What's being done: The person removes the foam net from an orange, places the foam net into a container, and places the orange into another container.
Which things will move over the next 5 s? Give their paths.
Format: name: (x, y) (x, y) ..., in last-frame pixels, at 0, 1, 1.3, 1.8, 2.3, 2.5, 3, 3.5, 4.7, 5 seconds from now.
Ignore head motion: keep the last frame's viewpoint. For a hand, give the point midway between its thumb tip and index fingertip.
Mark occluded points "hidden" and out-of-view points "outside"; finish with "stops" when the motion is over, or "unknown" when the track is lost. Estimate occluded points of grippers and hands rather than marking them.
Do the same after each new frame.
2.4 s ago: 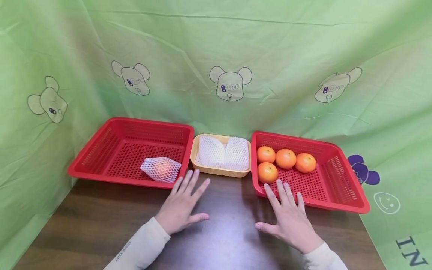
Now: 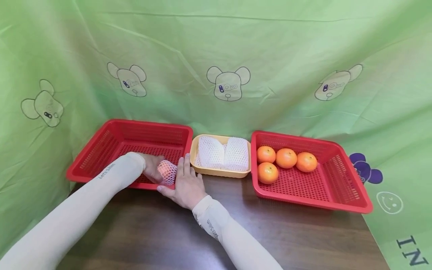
orange: (165, 171) (148, 150) (136, 149) (133, 178) (167, 208) (190, 221) (215, 233) (215, 231) (228, 225) (235, 227)
white foam net: (167, 172) (151, 152) (139, 151) (137, 178) (171, 209) (192, 222) (217, 234) (208, 233) (209, 220) (209, 181)
left hand: (166, 173) (154, 149) (141, 148) (139, 177) (175, 208) (196, 223) (224, 237) (206, 233) (200, 223) (208, 166)
right hand: (173, 173) (174, 173) (174, 174) (174, 182) (203, 210) (223, 218) (218, 247) (213, 245) (231, 227) (237, 230)

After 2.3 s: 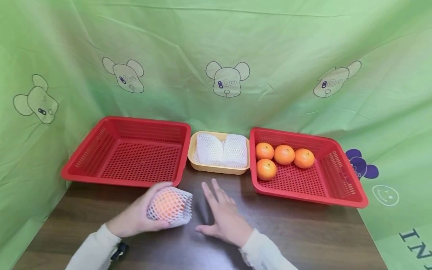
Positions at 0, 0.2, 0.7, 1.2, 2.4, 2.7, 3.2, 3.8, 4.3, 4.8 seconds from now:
orange: (167, 205) (190, 218) (214, 230) (215, 228) (227, 221) (234, 224) (231, 226) (231, 228) (233, 229) (240, 232)
white foam net: (170, 206) (192, 219) (216, 231) (208, 230) (208, 216) (208, 177) (211, 145) (215, 153) (210, 150) (209, 149)
left hand: (174, 205) (196, 220) (223, 234) (205, 230) (200, 220) (208, 163) (217, 132) (221, 138) (222, 154) (231, 145)
right hand: (203, 207) (222, 214) (218, 244) (213, 241) (231, 224) (236, 226) (233, 228) (233, 230) (235, 231) (242, 232)

